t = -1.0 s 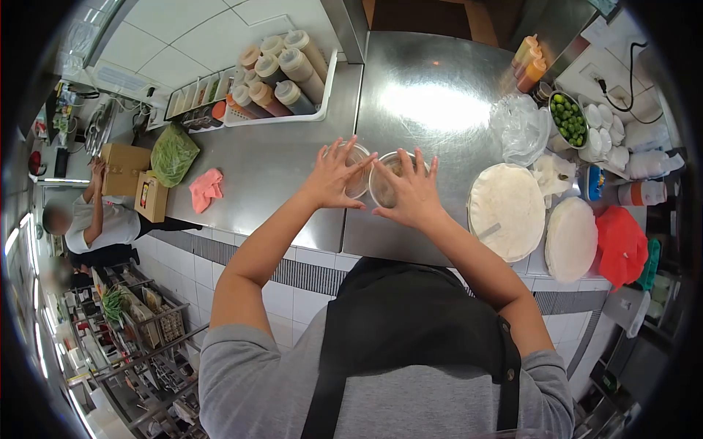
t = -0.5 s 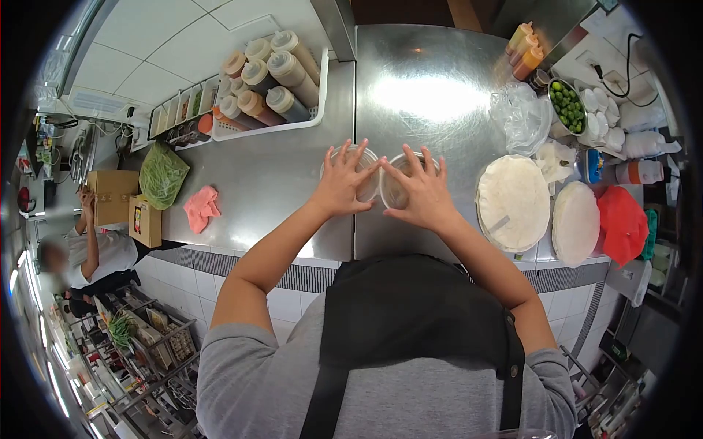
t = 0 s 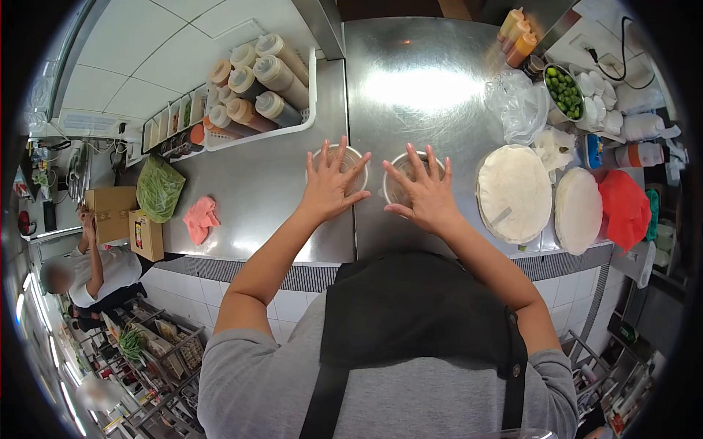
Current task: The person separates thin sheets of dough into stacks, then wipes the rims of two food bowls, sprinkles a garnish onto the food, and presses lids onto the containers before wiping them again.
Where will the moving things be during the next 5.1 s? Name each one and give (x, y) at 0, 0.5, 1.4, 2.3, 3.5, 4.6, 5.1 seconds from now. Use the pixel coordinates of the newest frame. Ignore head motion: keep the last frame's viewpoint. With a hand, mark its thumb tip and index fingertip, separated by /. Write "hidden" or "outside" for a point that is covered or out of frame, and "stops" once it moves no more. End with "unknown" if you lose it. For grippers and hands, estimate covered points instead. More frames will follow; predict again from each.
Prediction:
white lidded tub of pale food: (414, 182) (415, 182) (424, 144) (441, 153) (440, 166) (435, 140) (435, 128)
pink cleaning cloth: (201, 218) (201, 218) (201, 218) (201, 218) (414, 199) (415, 142) (411, 141)
left hand: (371, 198)/(368, 156) (370, 189)/(371, 155) (429, 144)/(442, 106) (452, 179)/(462, 132) (430, 203)/(445, 176) (429, 161)/(450, 110) (444, 148)/(427, 95)
right hand: (389, 210)/(388, 164) (391, 208)/(392, 163) (451, 191)/(447, 187) (463, 185)/(468, 160) (449, 212)/(451, 207) (439, 170)/(444, 158) (437, 170)/(440, 161)

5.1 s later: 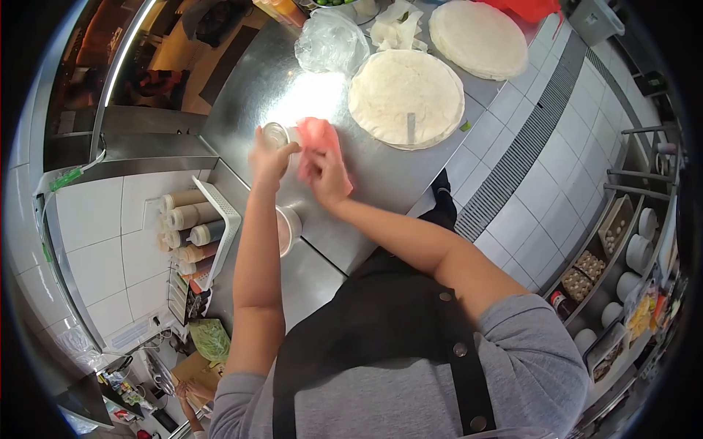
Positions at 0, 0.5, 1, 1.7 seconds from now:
pink cleaning cloth: (323, 150) (322, 168) (325, 137) (311, 156)
left hand: (295, 147)/(253, 132) (283, 127)/(251, 136) (301, 180)/(283, 117) (307, 149)/(281, 119)
right hand: (310, 164)/(305, 157) (308, 211)/(304, 201) (334, 139)/(332, 132) (302, 155)/(310, 125)

